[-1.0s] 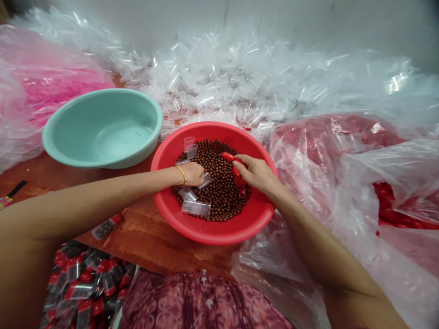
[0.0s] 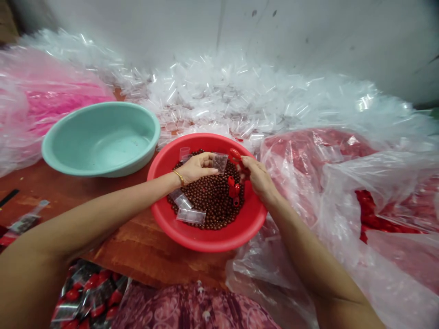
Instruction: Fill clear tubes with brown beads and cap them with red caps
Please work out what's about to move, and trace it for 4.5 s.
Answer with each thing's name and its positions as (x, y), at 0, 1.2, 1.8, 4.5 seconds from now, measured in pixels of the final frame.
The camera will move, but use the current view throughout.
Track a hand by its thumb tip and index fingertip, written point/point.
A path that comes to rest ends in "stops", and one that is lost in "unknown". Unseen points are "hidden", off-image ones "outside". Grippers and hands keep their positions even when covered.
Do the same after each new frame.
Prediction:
red cap: (235, 155) (229, 157) (221, 162) hidden
left hand: (221, 173)/(221, 160) (222, 175)/(222, 174) (223, 178)/(216, 172) (95, 234)/(99, 227)
right hand: (240, 159)/(239, 167) (230, 164)/(229, 161) (231, 174)/(220, 157) (216, 217)/(222, 225)

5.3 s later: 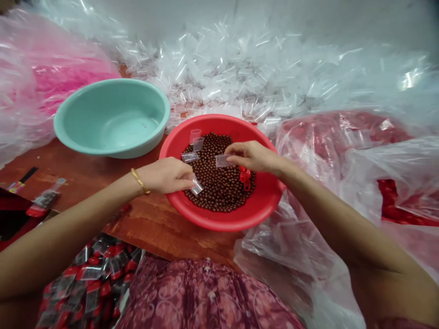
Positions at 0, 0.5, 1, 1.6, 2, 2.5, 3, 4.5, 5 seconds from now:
clear plastic tube: (195, 186) (215, 174) (223, 152) (228, 140) (231, 145) (229, 146) (232, 156) hidden hidden
clear plastic tube: (224, 161) (214, 166) (205, 170) (205, 170) (205, 170) (205, 170) (205, 170) (205, 170) (217, 172)
red cap: (243, 174) (243, 174) (241, 165) (244, 151) (249, 135) (235, 137) (237, 152) hidden hidden
red cap: (247, 184) (247, 184) (247, 184) (247, 184) (247, 184) (247, 184) (247, 184) (238, 172) (246, 157)
left hand: (196, 183)/(191, 186) (215, 181)/(211, 187) (226, 154)/(225, 156) (233, 150)/(230, 138) (239, 155)/(237, 146) (238, 154)/(235, 146) (236, 166)/(232, 162) unknown
right hand: (222, 161)/(219, 163) (235, 163)/(242, 160) (242, 168)/(242, 167) (239, 156)/(241, 155) (250, 134)/(243, 140) (241, 146)/(231, 135) (247, 140)/(238, 153) (239, 176)/(240, 170) (240, 162)/(240, 159)

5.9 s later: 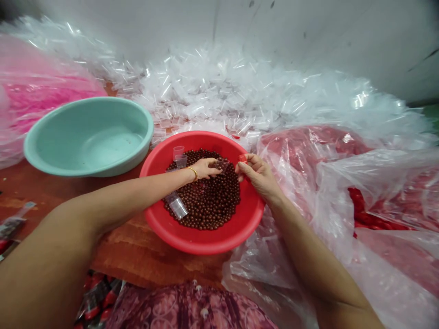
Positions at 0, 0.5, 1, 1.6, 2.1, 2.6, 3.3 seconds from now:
clear plastic tube: (220, 165) (216, 170) (217, 174) (216, 178) (215, 175) (214, 170) (210, 169)
red cap: (242, 159) (245, 162) (244, 167) (233, 174) (233, 170) (223, 163) (217, 165)
left hand: (224, 173)/(223, 167) (218, 184)/(223, 169) (218, 188)/(222, 179) (219, 194)/(218, 184) (220, 190)/(220, 181) (217, 180)/(218, 176) (218, 179)/(212, 176)
right hand: (238, 162)/(240, 162) (233, 165)/(233, 163) (233, 172)/(233, 166) (220, 186)/(223, 177) (227, 176)/(229, 174) (223, 171)/(223, 165) (225, 176)/(214, 159)

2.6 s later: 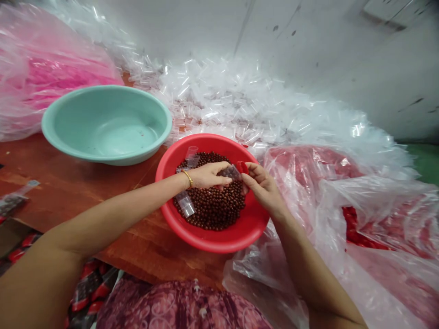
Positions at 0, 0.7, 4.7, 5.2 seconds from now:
right hand: (241, 175)/(240, 169) (241, 180)/(234, 162) unknown

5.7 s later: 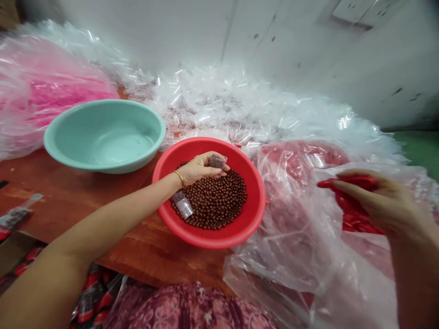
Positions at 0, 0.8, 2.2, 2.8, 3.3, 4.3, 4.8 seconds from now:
clear plastic tube: (217, 162) (222, 166) (219, 172) (220, 168) (219, 170) (220, 181) hidden
red cap: (325, 185) (249, 165) (226, 166) (229, 165) (227, 166) (228, 180) hidden
red cap: hidden (254, 179) hidden hidden hidden hidden (227, 186)
left hand: (223, 172)/(224, 161) (227, 174)/(226, 173) (225, 181)/(220, 177) (222, 177)/(218, 174) (220, 179)/(216, 177) (221, 191)/(219, 187) unknown
right hand: (325, 180)/(333, 178) (246, 153)/(242, 165) (227, 169)/(219, 161) (231, 167)/(224, 158) (228, 170)/(219, 161) (225, 146)/(211, 138) (213, 179)/(216, 180)

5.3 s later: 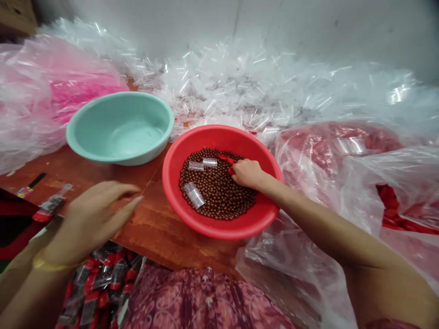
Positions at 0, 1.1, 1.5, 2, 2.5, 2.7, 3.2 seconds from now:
clear plastic tube: (196, 166) (228, 180) (239, 185) (235, 168) (231, 159) stops
red cap: (224, 158) (246, 153) (249, 148) (257, 139) (239, 144) (237, 146) (239, 150)
left hand: (154, 192)/(156, 191) (212, 177)/(210, 181) (240, 195)/(243, 192) (239, 181)/(239, 167) (233, 170)/(235, 160) (234, 172)/(236, 162) (237, 172)/(236, 164)
right hand: (233, 172)/(234, 169) (233, 156)/(235, 158) (234, 154)/(236, 155) (240, 144)/(242, 147) (243, 152)/(241, 149) (238, 163)/(237, 154) (245, 160)/(242, 160)

